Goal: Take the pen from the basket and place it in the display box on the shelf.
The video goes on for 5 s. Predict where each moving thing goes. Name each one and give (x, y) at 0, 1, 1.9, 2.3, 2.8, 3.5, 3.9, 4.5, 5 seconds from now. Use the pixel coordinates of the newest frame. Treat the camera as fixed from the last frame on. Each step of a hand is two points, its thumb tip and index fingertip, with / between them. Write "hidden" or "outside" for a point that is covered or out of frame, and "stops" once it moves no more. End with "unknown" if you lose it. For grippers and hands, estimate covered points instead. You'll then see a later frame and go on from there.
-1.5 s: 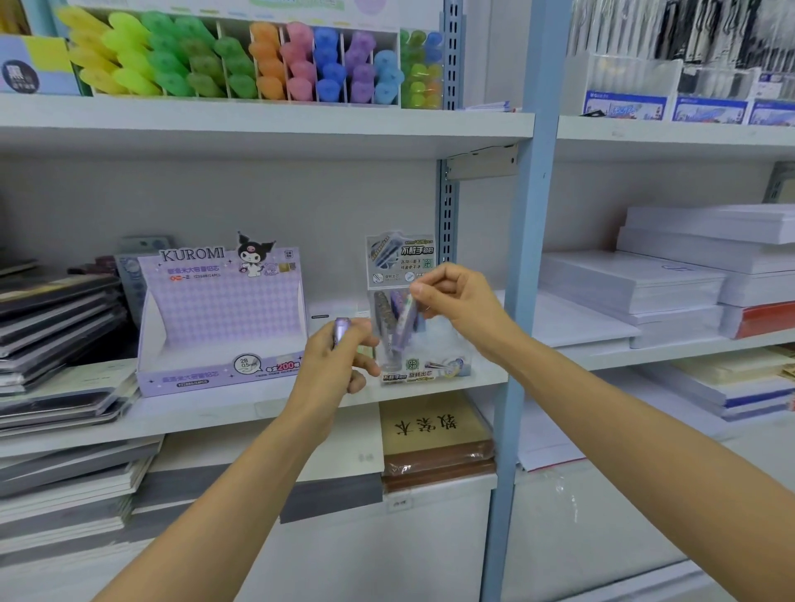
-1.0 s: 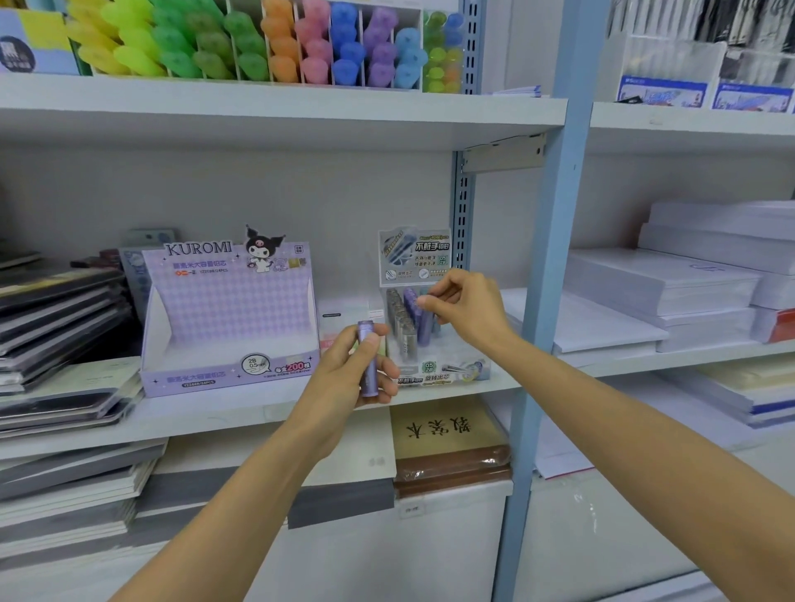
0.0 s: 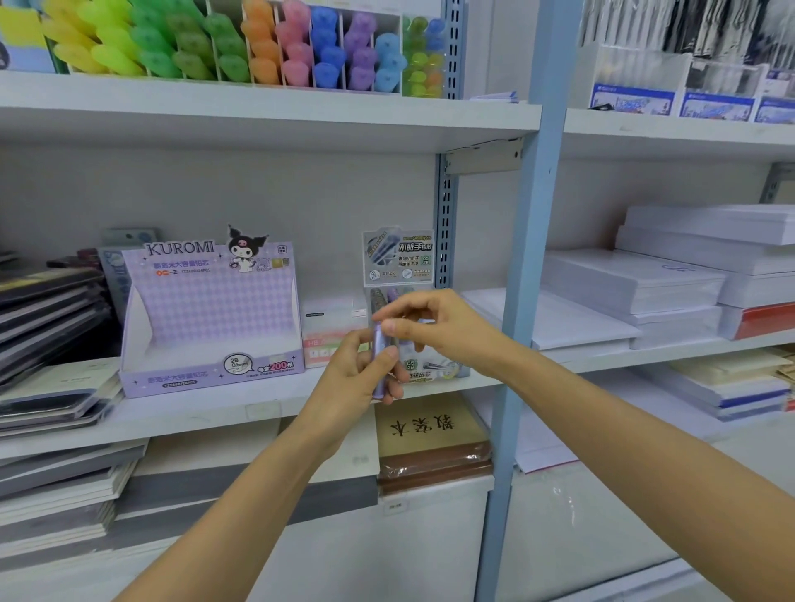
purple tube pen: (379, 360) (410, 335) hidden hidden hidden hidden hidden (407, 336) (407, 336)
purple tube pen: hidden hidden hidden hidden hidden outside outside (351, 548) (397, 391)
purple tube pen: hidden hidden hidden hidden hidden hidden outside (299, 575) (342, 444)
purple tube pen: hidden hidden hidden hidden outside outside outside (285, 564) (323, 432)
left hand: (394, 344)/(395, 335) (390, 410)/(397, 358) outside outside outside outside outside (334, 542)/(315, 579) (374, 413)/(372, 413)
right hand: (383, 321)/(375, 318) (409, 319)/(408, 310) outside outside outside outside outside (340, 573)/(336, 551) (424, 382)/(417, 369)

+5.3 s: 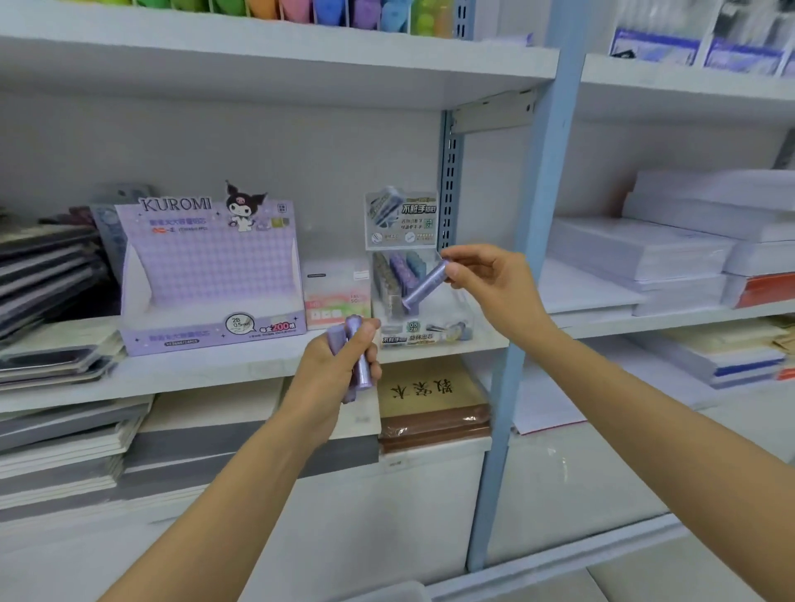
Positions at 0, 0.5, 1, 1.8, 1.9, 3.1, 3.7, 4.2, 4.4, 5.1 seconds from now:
purple tube pen: (425, 287) (420, 297) (416, 302) (405, 306) stops
purple tube pen: (359, 351) (365, 338) (381, 339) (460, 292) (457, 292) (442, 264) (437, 258) hidden hidden hidden
purple tube pen: (342, 357) (348, 354) (366, 359) (373, 331) (376, 327) (370, 279) (381, 275) (402, 255) (397, 261) (456, 257)
left hand: (373, 322)/(382, 330) (377, 315)/(386, 297) (396, 331)/(408, 335) (384, 310)/(396, 307) (384, 302)/(400, 303) (382, 267)/(385, 269) (393, 268)/(396, 270) (396, 273)/(392, 252) (393, 260)/(390, 246) (402, 364)/(403, 320)
right hand: (448, 268)/(441, 252) (422, 277)/(410, 268) (419, 284)/(411, 275) (462, 271)/(458, 263) (459, 270)/(454, 263) (443, 256)/(443, 245) (429, 221)/(418, 219) (428, 242)/(420, 241) (416, 268)/(408, 281) (467, 243)/(466, 236)

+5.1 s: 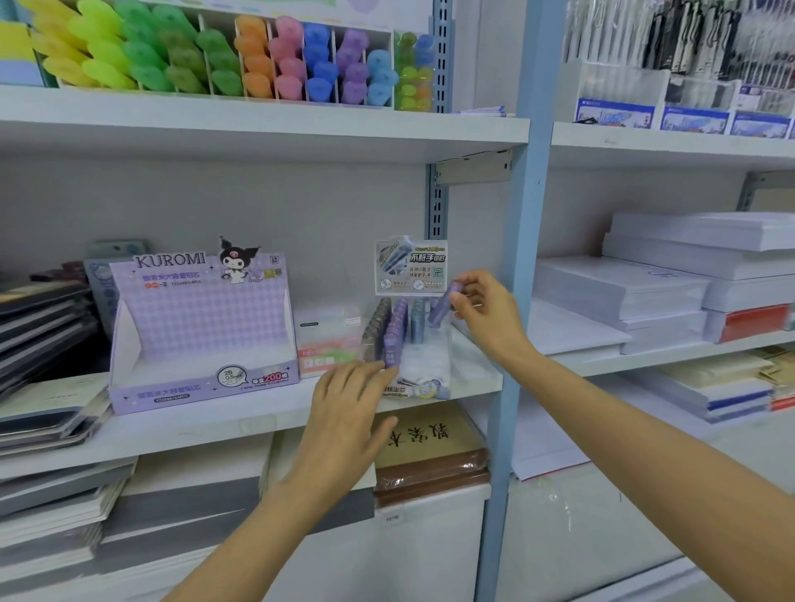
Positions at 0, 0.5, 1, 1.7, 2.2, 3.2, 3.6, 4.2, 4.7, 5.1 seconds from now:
purple tube pen: (445, 304) (439, 315) (434, 317) hidden hidden hidden hidden hidden hidden hidden
left hand: (395, 415)/(395, 369) (390, 418)/(393, 372) (389, 413)/(394, 369) outside outside outside outside outside outside outside
right hand: (455, 291)/(454, 284) (443, 303)/(441, 299) (436, 310)/(433, 304) outside outside outside outside outside outside outside

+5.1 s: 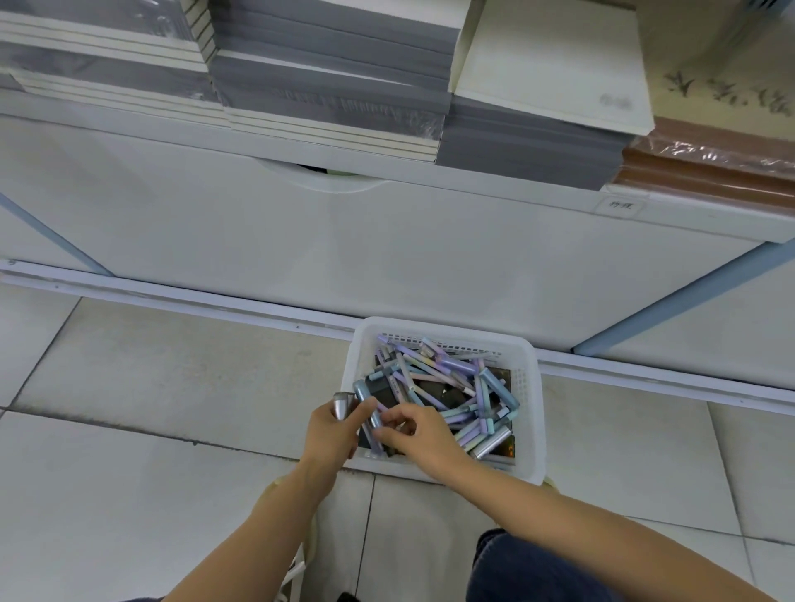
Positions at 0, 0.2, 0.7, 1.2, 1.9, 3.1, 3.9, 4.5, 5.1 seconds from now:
silver tube pen: (340, 410) (334, 399) (344, 391) (371, 328) outside hidden hidden hidden hidden
silver tube pen: (349, 405) (342, 395) (351, 388) (379, 324) outside hidden hidden hidden hidden
light blue tube pen: (370, 410) (361, 404) (363, 395) (394, 320) outside hidden hidden hidden hidden
slim gray pen with white cap: hidden hidden hidden (409, 327) outside outside hidden outside outside
left hand: (372, 398)/(371, 417) (359, 385)/(359, 403) (369, 385)/(369, 403) (413, 322)/(402, 320) outside unknown
right hand: (372, 426)/(375, 420) (404, 371)/(420, 380) (444, 415)/(441, 414) (422, 371)/(426, 373) unknown

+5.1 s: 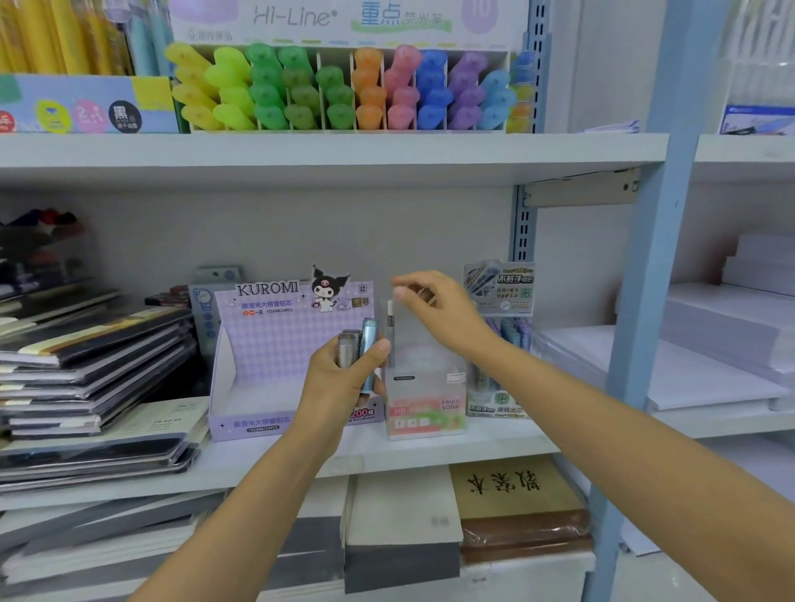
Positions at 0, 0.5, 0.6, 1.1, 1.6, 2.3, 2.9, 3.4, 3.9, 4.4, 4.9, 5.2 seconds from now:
silver tube pen: (345, 351) (412, 366) (423, 379) (431, 383) (437, 379) (444, 383) (467, 386) (457, 379) (468, 378) (473, 394) (466, 385) (468, 384)
silver tube pen: (354, 346) (427, 358) (439, 371) (442, 374) (452, 368) (464, 367) (496, 379) (507, 377) (551, 352) (543, 342) (536, 347) (532, 351)
light blue tube pen: (368, 355) (467, 340) (499, 344) (524, 401) (532, 353) (517, 357) hidden hidden (517, 358) stops
left hand: (384, 338)/(380, 340) (455, 348)/(442, 352) (458, 364)/(452, 369) (457, 374)/(462, 371) (468, 362)/(473, 350) (475, 374)/(468, 372) (509, 384)/(507, 380) (503, 368)/(500, 367) (496, 370)/(503, 377) (483, 376)/(493, 371) (475, 381)/(477, 381) (478, 382)/(479, 382)
right hand: (397, 289)/(390, 282) (483, 314)/(471, 320) (516, 314)/(507, 326) (534, 371)/(529, 383) (537, 333)/(540, 329) (511, 353)/(523, 351) (510, 365)/(498, 352) (523, 381)/(513, 383) (559, 325)/(550, 310) (559, 325)/(544, 311) (548, 330)/(532, 323) (541, 341)/(531, 340)

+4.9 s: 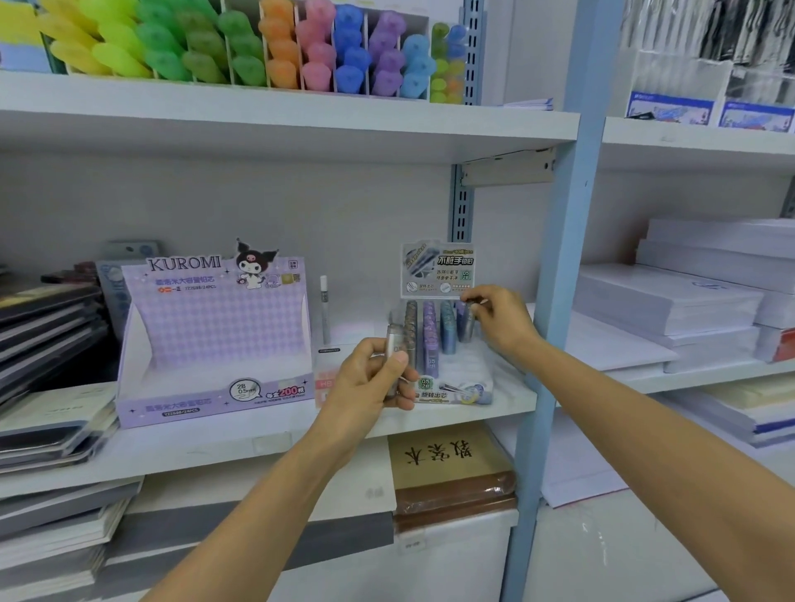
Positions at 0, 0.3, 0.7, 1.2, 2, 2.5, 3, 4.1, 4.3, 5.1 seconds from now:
silver tube pen: (394, 357) (396, 356) (410, 344) (475, 318) (463, 328) hidden hidden hidden hidden hidden
left hand: (402, 353)/(405, 354) (405, 355)/(407, 355) (417, 352)/(423, 354) (436, 399)/(437, 360) (430, 409)/(437, 366) (337, 573)/(348, 553) outside outside outside outside
right hand: (479, 305)/(465, 299) (473, 316)/(464, 315) (432, 313)/(419, 306) (485, 301)/(483, 299) (471, 329)/(464, 318) (366, 561)/(353, 564) outside outside outside outside

